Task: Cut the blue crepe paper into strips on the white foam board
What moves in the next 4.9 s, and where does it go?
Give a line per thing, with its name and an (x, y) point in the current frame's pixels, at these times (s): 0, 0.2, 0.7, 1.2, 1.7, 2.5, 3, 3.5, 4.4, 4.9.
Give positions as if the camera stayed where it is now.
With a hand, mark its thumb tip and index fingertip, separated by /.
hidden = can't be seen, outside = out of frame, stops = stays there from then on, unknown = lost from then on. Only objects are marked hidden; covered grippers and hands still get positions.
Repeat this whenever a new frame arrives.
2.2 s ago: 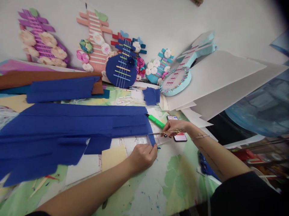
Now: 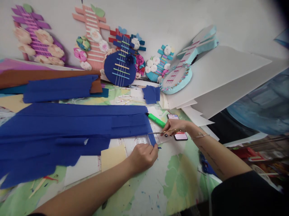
gold-handled scissors: (166, 133) (166, 133) (166, 133) (166, 134) (166, 134) (167, 137) (167, 138) (163, 137) (165, 139) (176, 139)
small blue crepe paper scrap: hidden hidden hidden hidden hidden hidden hidden (154, 144) (156, 146) (164, 161)
left hand: (156, 149)/(157, 147) (156, 149)/(157, 147) (156, 149)/(158, 147) (157, 150)/(158, 147) (157, 150)/(159, 148) (158, 153)/(158, 152) (159, 154)/(157, 155) (158, 154)/(158, 153) (159, 155)/(157, 156) (163, 170)/(165, 168)
right hand: (165, 137)/(161, 136) (165, 136)/(162, 135) (165, 138)/(161, 136) (166, 139)/(161, 137) (167, 140)/(161, 137) (168, 142)/(164, 141) (165, 144)/(162, 143) (163, 143)/(161, 142) (163, 145)/(162, 144) (175, 144)/(174, 142)

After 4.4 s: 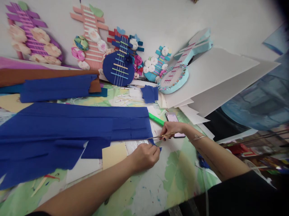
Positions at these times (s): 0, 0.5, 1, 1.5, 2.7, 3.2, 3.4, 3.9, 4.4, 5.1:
gold-handled scissors: (164, 136) (175, 135) (190, 128) hidden (189, 131) stops
green utility knife: (156, 119) (156, 119) (156, 119) (156, 119) (142, 120) (145, 123) (144, 123) (144, 122) (152, 116) (145, 121)
pale yellow paper card: (115, 155) (115, 155) (115, 155) (115, 155) (112, 168) (105, 165) (105, 165) (105, 174) (104, 172) (116, 154)
small blue crepe paper scrap: (155, 144) (164, 158) (162, 162) stops
large blue crepe paper sheet: (75, 132) (72, 133) (72, 133) (82, 130) (55, 143) stops
left hand: (158, 151)/(156, 153) (163, 165)/(164, 164) (162, 160)/(164, 156) (98, 108)/(101, 104) (117, 185)/(127, 175) unknown
right hand: (163, 142)/(161, 141) (173, 141)/(173, 139) (191, 130)/(190, 129) (176, 122)/(175, 121) (143, 131)/(141, 130) (142, 135)/(141, 132) (143, 135)/(143, 130) (143, 130)/(146, 129) (151, 121)/(151, 129) (146, 127)/(144, 129)

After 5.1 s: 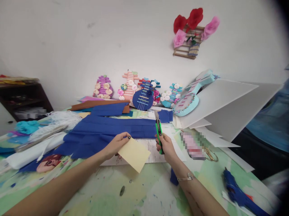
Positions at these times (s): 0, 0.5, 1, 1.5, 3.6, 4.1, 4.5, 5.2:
green utility knife: (159, 132) (154, 135) (188, 125) (179, 125) hidden (180, 148) (175, 144) (172, 144)
pale yellow paper card: (134, 154) (138, 148) (172, 130) (169, 132) (170, 135) stops
scored white foam board: (147, 145) (147, 145) (144, 149) (143, 147) (139, 162) stops
left hand: (133, 138)/(131, 140) (133, 137)/(131, 139) (137, 165)/(143, 157) (135, 158)/(141, 156) (138, 142)/(143, 139) (145, 138)/(151, 138) (145, 136)/(151, 138) (140, 137)/(150, 137)
right hand: (159, 132)/(157, 137) (149, 142)/(152, 143) (179, 134)/(179, 134) (175, 135)/(175, 133) unknown

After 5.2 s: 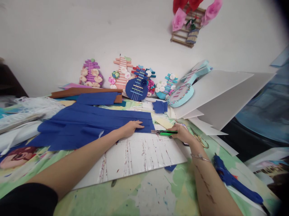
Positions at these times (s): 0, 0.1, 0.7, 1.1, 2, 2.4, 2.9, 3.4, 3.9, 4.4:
left hand: (134, 127)/(144, 127) (133, 127)/(144, 127) (139, 126)/(146, 127) (145, 133)/(152, 130) (146, 141)/(152, 129) (146, 141)/(151, 127) (147, 141)/(152, 129) stops
right hand: (171, 137)/(166, 133) (171, 137)/(166, 132) (176, 137)/(170, 133) (174, 137)/(168, 133) (178, 139)/(172, 135) (175, 139)/(169, 135) (172, 140)/(165, 136) (177, 141)/(170, 138) (177, 137)/(169, 134) (173, 139)/(165, 135)

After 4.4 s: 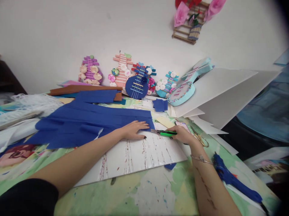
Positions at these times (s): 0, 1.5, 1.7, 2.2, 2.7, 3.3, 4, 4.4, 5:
green utility knife: (167, 133) (163, 135) (163, 135) (168, 138) (167, 137) (171, 139) (173, 136) (171, 137) (167, 136)
left hand: (145, 138)/(151, 128) (146, 138)/(152, 128) (146, 138)/(152, 128) (145, 138)/(152, 129) (145, 138)/(151, 128) (146, 138)/(152, 129) (141, 126)/(148, 126) stops
right hand: (174, 137)/(165, 133) (170, 136)/(160, 132) (169, 138)/(160, 133) (175, 139)/(164, 135) (175, 139)/(164, 134) (178, 140)/(167, 136) (181, 139)/(171, 134) (178, 140)/(168, 134) (174, 138)/(164, 133)

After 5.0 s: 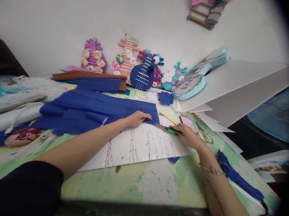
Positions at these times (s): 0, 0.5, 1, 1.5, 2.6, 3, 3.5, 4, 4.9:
green utility knife: (172, 130) (170, 126) (169, 127) (169, 128) (169, 129) (168, 129) (167, 129) stops
right hand: (180, 133)/(169, 127) (177, 130)/(167, 124) (175, 129)/(166, 123) (176, 131)/(166, 125) (176, 131)/(166, 125) (176, 132)/(166, 126) stops

